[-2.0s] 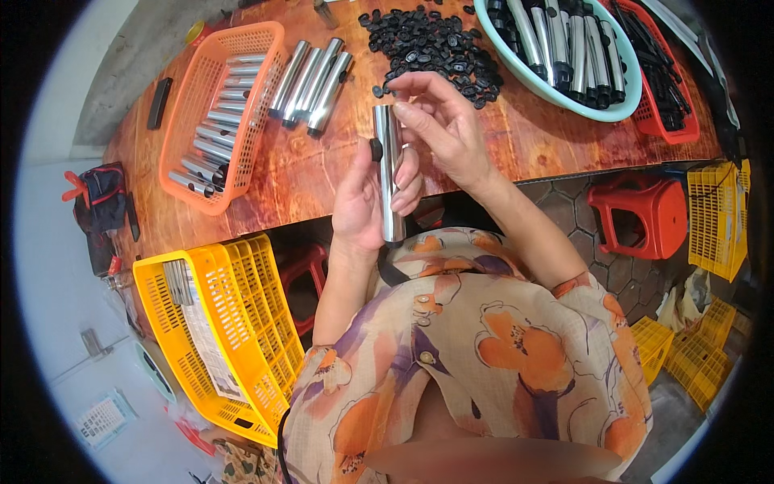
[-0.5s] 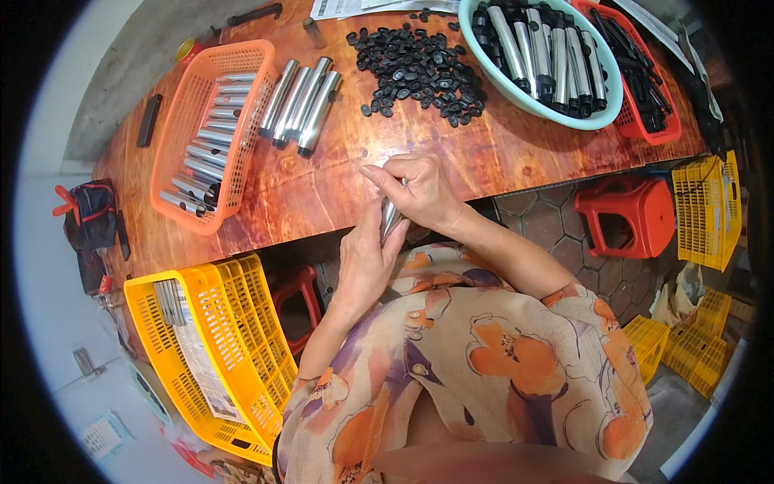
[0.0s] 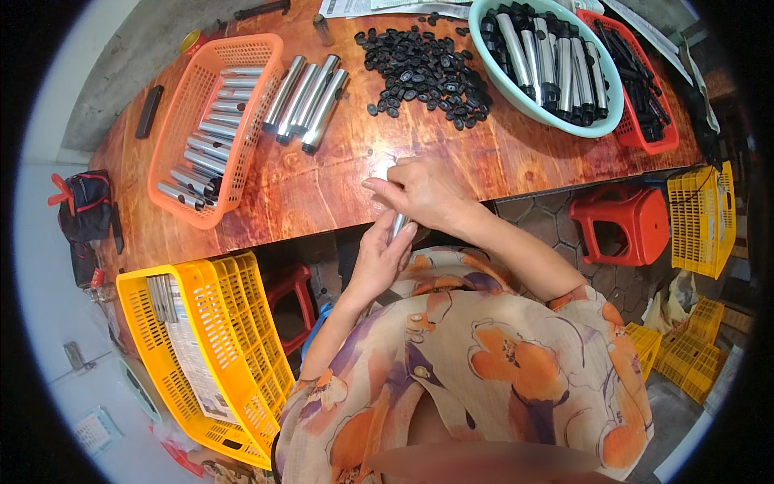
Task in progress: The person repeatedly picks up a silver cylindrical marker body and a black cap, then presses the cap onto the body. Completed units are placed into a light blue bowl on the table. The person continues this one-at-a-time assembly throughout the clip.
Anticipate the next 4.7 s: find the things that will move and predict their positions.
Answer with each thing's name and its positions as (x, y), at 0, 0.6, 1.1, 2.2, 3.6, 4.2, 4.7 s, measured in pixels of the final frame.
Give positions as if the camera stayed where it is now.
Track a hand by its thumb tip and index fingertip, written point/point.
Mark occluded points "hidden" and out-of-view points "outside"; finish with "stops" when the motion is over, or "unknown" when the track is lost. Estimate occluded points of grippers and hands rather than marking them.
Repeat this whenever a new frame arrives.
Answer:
silver cylindrical marker body: (399, 220) (388, 254) (380, 245) (381, 226) (429, 143) (407, 145) (429, 249)
left hand: (413, 226)/(412, 223) (397, 227)/(395, 247) (410, 238)/(405, 245) (368, 205)/(403, 212) (425, 152)/(430, 139) (386, 142)/(414, 122) (443, 280)/(450, 215)
right hand: (376, 186)/(397, 187) (338, 205)/(342, 190) (337, 210)/(333, 193) (437, 148)/(439, 148) (425, 103)/(407, 114) (420, 196)/(423, 166) (446, 271)/(444, 234)

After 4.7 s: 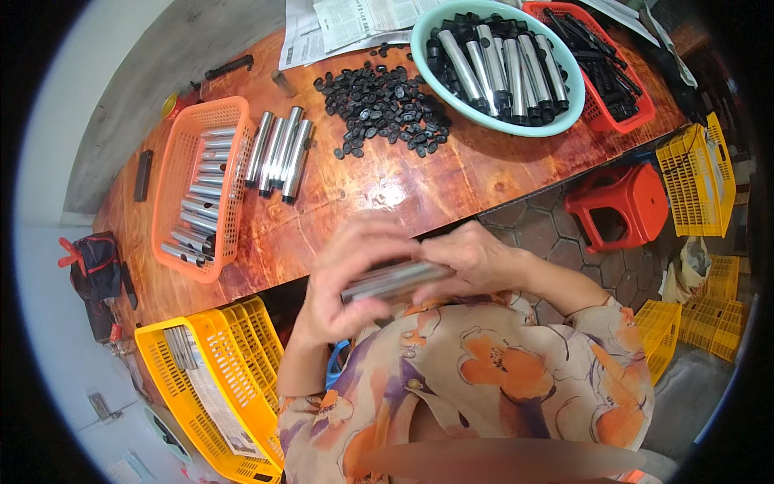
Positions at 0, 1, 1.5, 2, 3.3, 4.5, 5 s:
silver cylindrical marker body: (397, 280) (435, 56) (448, 62) stops
silver cylindrical marker body: (296, 161) (298, 152) (323, 189) (340, 210) (351, 214) (372, 223) (381, 235)
left hand: (399, 309)/(406, 248) (313, 146)/(298, 140) (322, 169)/(323, 169) (321, 193)/(339, 188) (319, 190)/(346, 177) (352, 198)/(370, 183) (363, 202)/(388, 195)
right hand: (423, 296)/(415, 262) (447, 77)/(458, 65) (379, 158)/(375, 145) (379, 186)/(382, 177) (351, 203)/(352, 198) (364, 193)/(362, 185) (369, 171)/(360, 159)

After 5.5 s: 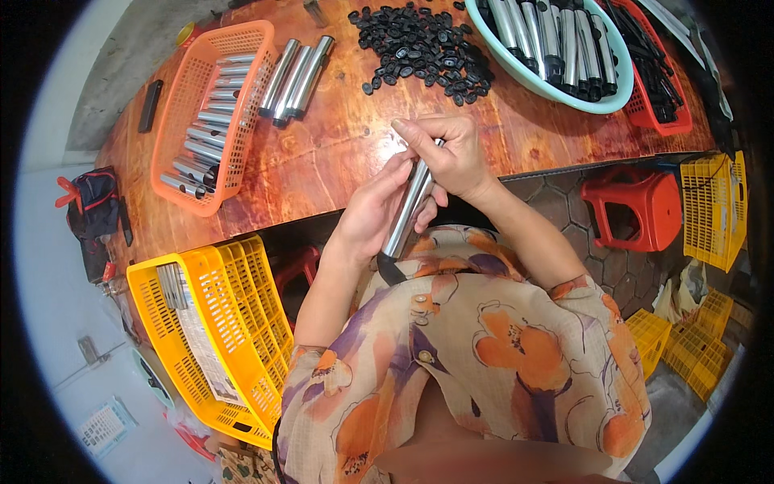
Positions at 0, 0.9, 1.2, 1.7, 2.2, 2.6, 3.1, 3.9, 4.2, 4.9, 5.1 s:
silver cylindrical marker body: (411, 201) (412, 189) (390, 227) (381, 230) (367, 225) (374, 225) (371, 218) (397, 194) (411, 186) (433, 144) (427, 142)
left hand: (406, 161)/(436, 162) (426, 199)/(415, 186) (395, 202)/(405, 204) (392, 209)/(395, 219) (396, 234)/(379, 242) (404, 226)/(394, 231) (387, 191)/(387, 211) (399, 191)/(398, 170) (414, 167)/(417, 149) (409, 118)/(446, 112) (408, 118)/(441, 116)
right hand: (401, 126)/(407, 147) (392, 143)/(409, 161) (348, 164)/(362, 156) (331, 183)/(337, 161) (323, 197)/(330, 178) (323, 199)/(324, 182) (312, 173)/(313, 157) (396, 188)/(408, 174) (407, 135)/(410, 129) (430, 134)/(447, 127) (428, 141)/(442, 129)

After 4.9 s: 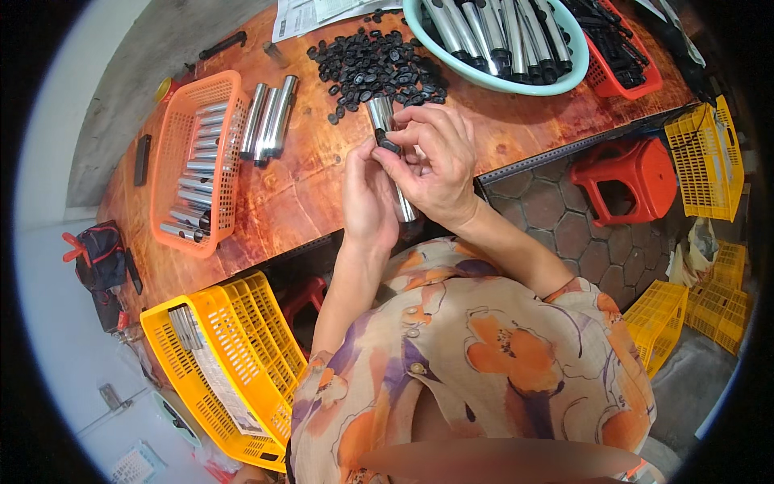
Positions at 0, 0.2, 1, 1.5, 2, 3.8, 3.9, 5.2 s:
silver cylindrical marker body: (392, 161) (388, 160) (393, 156) (389, 157) (386, 157) (391, 178) (390, 180) (353, 255)
small black oval cap: (388, 144) (388, 151) (386, 135) (377, 134) (377, 138) (382, 173) (381, 173) hidden
left hand: (365, 141)/(400, 128) (366, 141)/(396, 133) (354, 138)/(393, 126) (360, 143)/(388, 127) (355, 137)/(387, 118) (405, 194)/(383, 174) (404, 195)/(383, 176) (371, 236)/(369, 246)
right hand: (387, 152)/(401, 142) (387, 159)/(396, 145) (382, 138)/(395, 126) (372, 143)/(386, 127) (388, 145)/(390, 135) (366, 133)/(384, 157) (367, 134)/(384, 156) (304, 223)/(307, 207)

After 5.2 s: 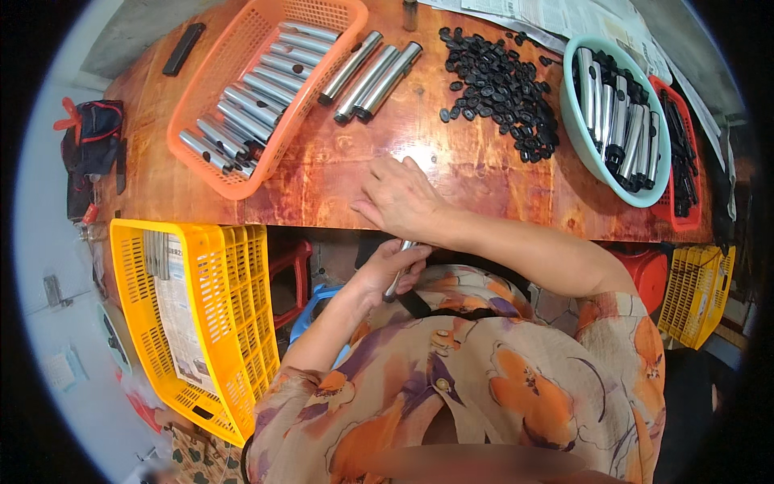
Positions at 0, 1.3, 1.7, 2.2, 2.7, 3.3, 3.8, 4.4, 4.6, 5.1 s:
silver cylindrical marker body: (402, 260) (387, 245) (384, 251) (443, 192) (451, 193) (440, 180) (482, 180) (455, 184) (460, 189) (453, 204)
left hand: (427, 248)/(418, 256) (415, 256)/(404, 256) (409, 250)/(404, 245) (442, 203)/(434, 163) (460, 203)/(445, 167) (451, 187)/(442, 164) (491, 187)/(482, 152) (483, 174)/(474, 173) (484, 173)/(479, 184) (473, 191)/(479, 191)
right hand: (361, 204)/(370, 188) (356, 190)/(356, 175) (350, 199)/(357, 188) (460, 164)/(444, 161) (466, 184)/(457, 170) (458, 174)/(462, 173) (495, 178)/(493, 185) (495, 166)/(471, 188) (496, 191)/(489, 188) (484, 234)/(489, 213)

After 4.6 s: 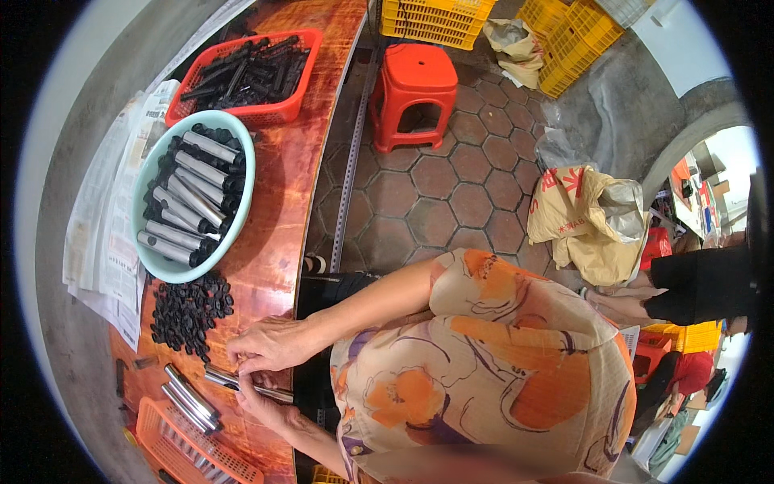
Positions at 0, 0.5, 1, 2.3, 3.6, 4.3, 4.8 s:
silver cylindrical marker body: (248, 386) (263, 387) (253, 379) (250, 384) (258, 386) (245, 393) (237, 371)
left hand: (236, 366)/(247, 365) (250, 375)/(258, 356) (227, 382)/(244, 360) (226, 382)/(241, 361) (242, 397)/(237, 373) (237, 371)/(231, 371) (220, 389)/(219, 358)
right hand: (241, 371)/(246, 364) (274, 383)/(262, 370) (251, 371)/(233, 359) (241, 355)/(241, 354) (242, 393)/(235, 388) (261, 390)/(240, 384) (229, 376)/(219, 368)

